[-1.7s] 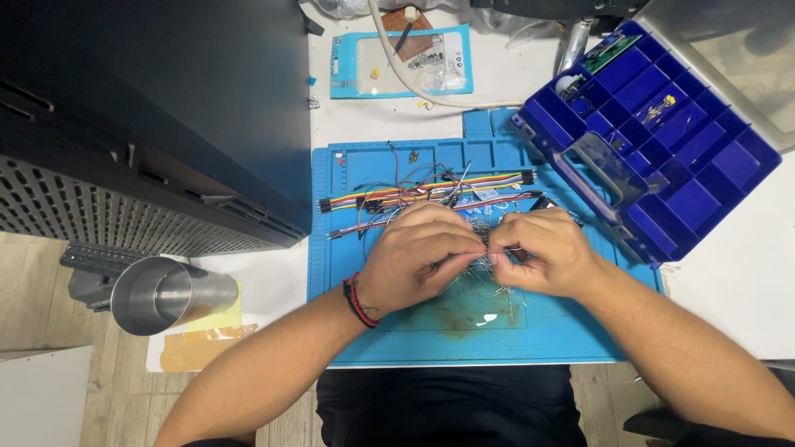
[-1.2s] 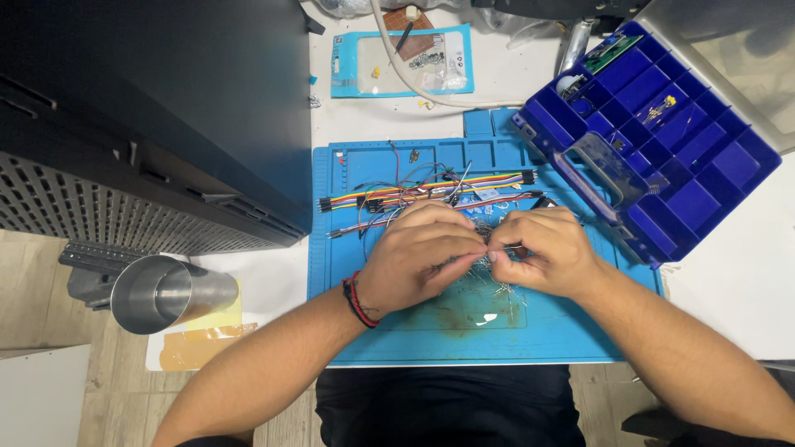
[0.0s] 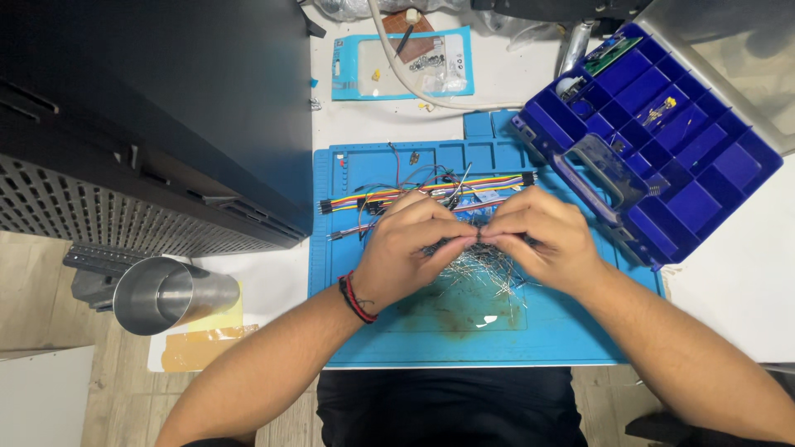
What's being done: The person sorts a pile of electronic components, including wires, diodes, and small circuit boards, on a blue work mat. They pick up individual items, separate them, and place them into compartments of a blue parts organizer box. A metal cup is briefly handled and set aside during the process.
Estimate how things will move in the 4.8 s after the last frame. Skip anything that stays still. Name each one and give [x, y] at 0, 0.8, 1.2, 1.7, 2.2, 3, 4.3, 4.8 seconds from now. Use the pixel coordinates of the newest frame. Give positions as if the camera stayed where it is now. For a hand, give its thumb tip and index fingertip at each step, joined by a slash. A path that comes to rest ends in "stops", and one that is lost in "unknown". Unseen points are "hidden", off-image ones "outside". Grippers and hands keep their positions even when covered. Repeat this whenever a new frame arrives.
small diode with wire leads: [479, 236] [477, 230] [474, 235] [485, 233] [704, 117] hidden hidden hidden
bunch of black diodes: [432, 248] [434, 246] [436, 250] [438, 246] [435, 242] [422, 232] [429, 249] [439, 253]
left hand: [468, 236]/[474, 232] [467, 236]/[470, 230] [469, 239]/[470, 238] [471, 239]/[477, 216] [474, 233]/[473, 212] [432, 216]/[455, 194] [442, 230]/[467, 225] [474, 250]/[476, 219]
right hand: [483, 231]/[483, 235] [498, 220]/[497, 215] [484, 233]/[479, 234] [496, 233]/[491, 236] [758, 100]/[747, 102] [518, 243]/[518, 235] [496, 251]/[502, 246] [497, 227]/[502, 226]

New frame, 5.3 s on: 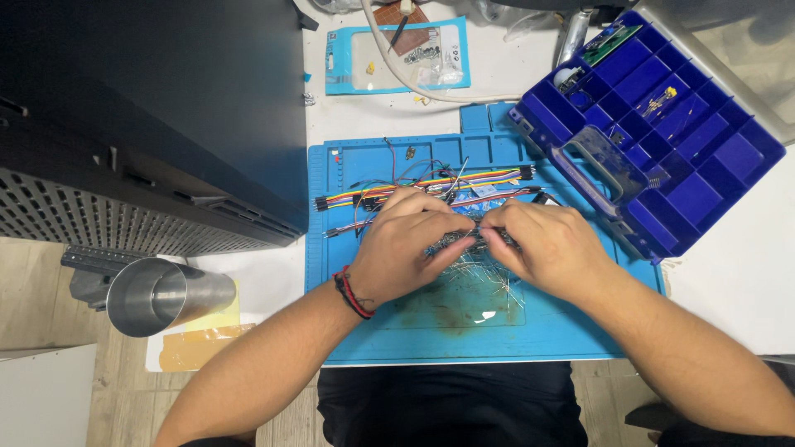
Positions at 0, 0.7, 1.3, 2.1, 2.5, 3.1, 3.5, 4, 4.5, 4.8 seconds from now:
blue resistor with wire leads: [478, 228] [477, 237] [476, 235] [476, 231] [478, 234] [480, 229] [719, 117] [717, 131] [716, 144] [715, 152]
right hand: [488, 229]/[491, 229] [481, 240]/[484, 234] [479, 239]/[481, 240] [488, 227]/[482, 228] [491, 228]/[484, 233] [493, 222]/[486, 228] [794, 107]/[767, 114] [778, 112]/[793, 72] [610, 174]/[626, 184] [542, 220]/[548, 207]

